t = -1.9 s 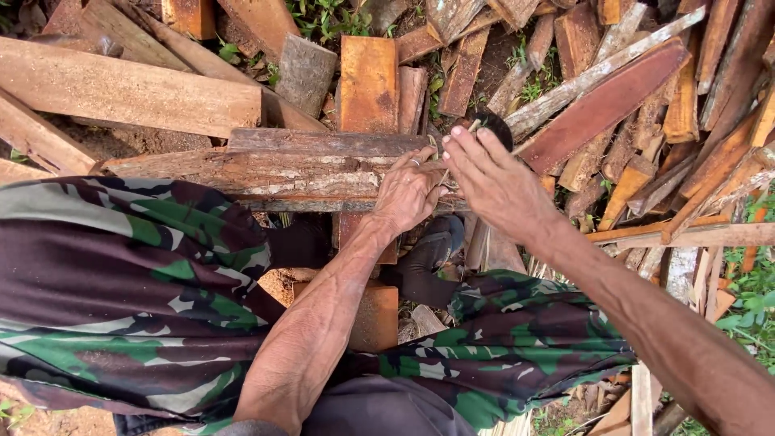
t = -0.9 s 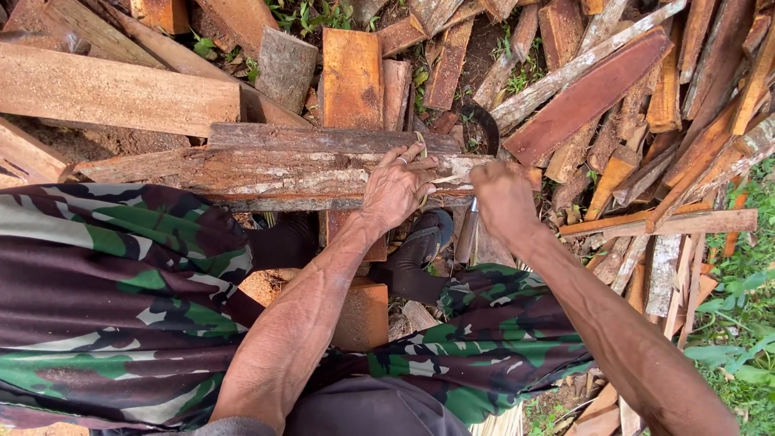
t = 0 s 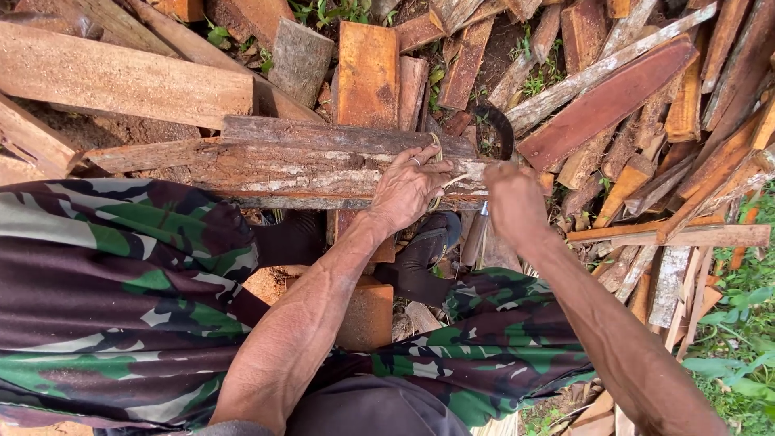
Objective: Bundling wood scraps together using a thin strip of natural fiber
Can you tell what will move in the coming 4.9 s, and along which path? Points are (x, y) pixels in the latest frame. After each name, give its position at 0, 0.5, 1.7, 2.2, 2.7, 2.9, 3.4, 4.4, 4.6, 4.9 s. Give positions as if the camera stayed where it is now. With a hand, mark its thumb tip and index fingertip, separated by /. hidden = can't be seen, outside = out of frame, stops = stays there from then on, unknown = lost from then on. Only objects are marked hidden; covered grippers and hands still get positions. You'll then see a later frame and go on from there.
thin pale fiber strip: (448, 183) (438, 186) (475, 217) (473, 218) (480, 211) (485, 203) (490, 193) (493, 196) (493, 197) (486, 207)
left hand: (442, 194)/(449, 182) (447, 168)/(452, 153) (475, 199)/(467, 188) (451, 210)/(466, 204) (470, 202)/(469, 191) (468, 189)/(471, 189) (470, 182)/(471, 179) (475, 185)/(477, 183) (475, 183)/(477, 180) (466, 182)/(466, 189)
right hand: (495, 178)/(487, 177) (428, 213)/(421, 224) (488, 246)/(489, 224) (492, 235)/(489, 214) (495, 223)/(490, 206) (473, 223)/(475, 208) (460, 202)/(463, 197) (473, 201)/(474, 197) (466, 203)/(468, 202) (457, 205)/(462, 203)

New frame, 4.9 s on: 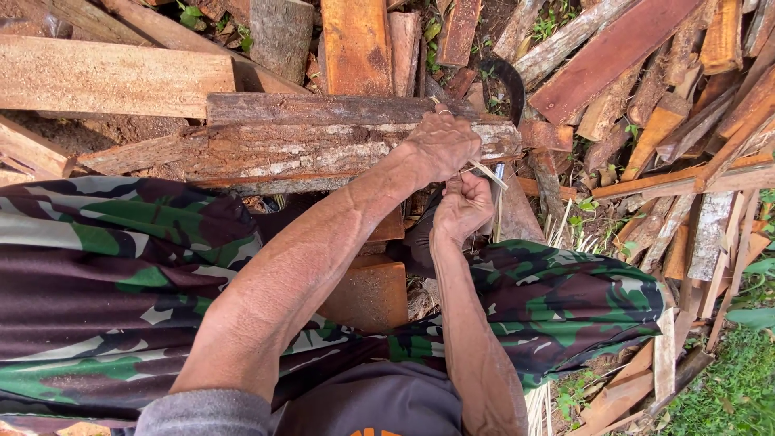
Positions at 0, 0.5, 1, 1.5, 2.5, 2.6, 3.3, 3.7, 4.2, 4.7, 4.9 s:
thin pale fiber strip: (487, 172) (481, 168) (462, 171) (463, 176) (473, 190) (472, 192) (468, 189) (469, 189) (470, 188) (467, 183) (464, 183)
left hand: (462, 146)/(464, 154) (451, 157)/(449, 162) (449, 154)/(448, 160) (454, 156)/(452, 164) (458, 162)/(456, 166) (458, 163)/(457, 168) (466, 157)/(462, 169) (461, 160)/(458, 164) (461, 160)/(457, 165) (450, 169)/(444, 167) (448, 169)/(441, 169)
right hand: (456, 174)/(461, 171) (461, 177)/(457, 173) (458, 178)/(471, 184) (461, 182)/(457, 185) (460, 190)/(471, 180) (459, 190)/(470, 180) (445, 198)/(470, 181) (451, 193)/(471, 180) (458, 188)/(469, 175) stops

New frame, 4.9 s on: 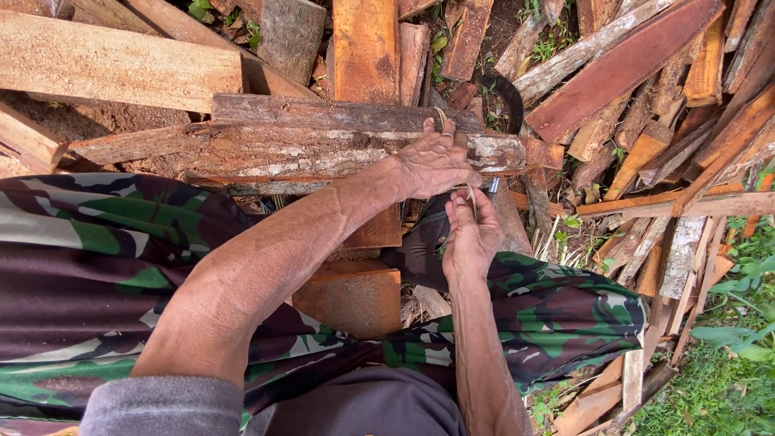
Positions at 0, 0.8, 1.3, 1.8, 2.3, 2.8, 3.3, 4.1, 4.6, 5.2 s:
thin pale fiber strip: (471, 194) (474, 184) (478, 181) (479, 183) (465, 186) (466, 192) (465, 196) (466, 191) (462, 192) (472, 174)
left hand: (455, 179)/(449, 179) (443, 171)/(477, 167) (432, 176)/(461, 146) (433, 178)/(469, 160) (468, 175)/(472, 152) (463, 181)/(460, 168) (462, 182)/(457, 171) (453, 186)/(455, 177) (460, 179)/(456, 171) (447, 164)/(472, 165)
right hand: (459, 199)/(471, 187) (467, 182)/(471, 178) (468, 180)/(472, 176) (466, 183)/(470, 179) (455, 186)/(458, 185) (453, 204)/(464, 189) (415, 202)/(427, 179) (425, 192)/(421, 190) (423, 196)/(420, 188) (459, 184)/(459, 183)

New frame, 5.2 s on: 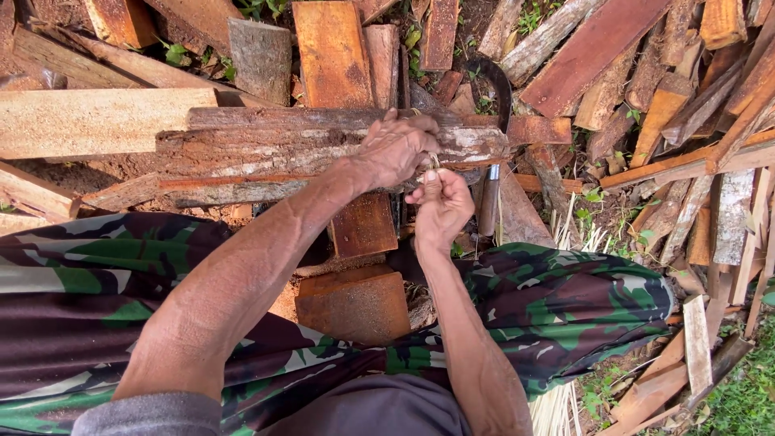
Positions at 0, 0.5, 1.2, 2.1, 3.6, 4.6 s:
bundle of bark-covered wood slabs: (303, 155) (303, 155) (298, 153) (296, 157) (259, 161) (377, 171)
thin pale fiber strip: (434, 163) (433, 169) (419, 167) (412, 128) (377, 203) (377, 203)
left hand: (418, 157)/(442, 154) (422, 164)/(440, 165) (413, 172)/(436, 167) (403, 176)/(423, 160) (163, 115)/(213, 142) (400, 119)/(385, 118)
right hand: (432, 175)/(432, 174) (434, 178)/(428, 178) (438, 171)/(435, 169) (426, 179)/(419, 179) (258, 124)/(277, 87) (394, 200)/(393, 202)

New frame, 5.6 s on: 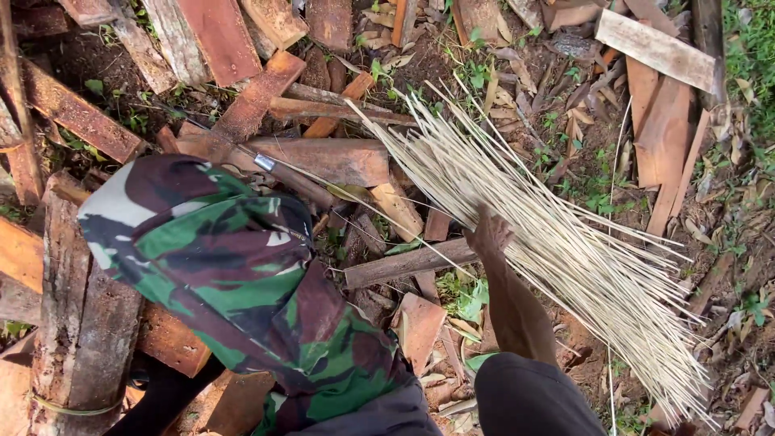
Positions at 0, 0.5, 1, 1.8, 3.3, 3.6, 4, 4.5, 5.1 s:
bundle of bark-covered wood slabs: (85, 317) (85, 317) (85, 317) (85, 317) (168, 297) (140, 318) (113, 327) (145, 309) (139, 313)
thin pale fiber strip: hidden hidden (431, 242) (484, 269) (215, 313) (161, 310) (108, 270) (187, 229) (121, 299)
right hand: (462, 231)/(478, 208) (460, 234)/(467, 227) (446, 269)/(443, 274) (508, 276)/(513, 264) (348, 354)/(343, 348) (110, 287)/(78, 305) (3, 197)/(26, 187) (264, 172)/(271, 174) (159, 392)/(110, 319)

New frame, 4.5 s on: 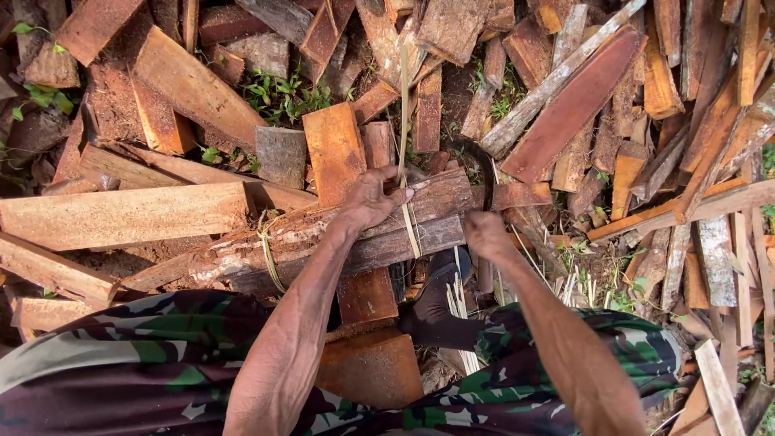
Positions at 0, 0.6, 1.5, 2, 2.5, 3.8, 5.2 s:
bundle of bark-covered wood slabs: (337, 240) (328, 238) (312, 250) (323, 242) (311, 240) (328, 247) (308, 244)
thin pale fiber strip: (409, 218) (411, 237) (391, 220) (392, 219) (394, 206) (418, 235) (410, 179)
left hand: (413, 190)/(408, 172) (409, 185)/(407, 177) (389, 190)/(392, 184) (373, 152)/(375, 148) (372, 133)/(384, 136) (417, 224)/(414, 195) (402, 201)/(390, 211)
right hand: (464, 225)/(463, 229) (424, 318)/(436, 250) (421, 293)/(399, 264) (412, 218)/(415, 210) (405, 223)/(388, 222) (392, 272)/(393, 265) (424, 269)/(345, 249)

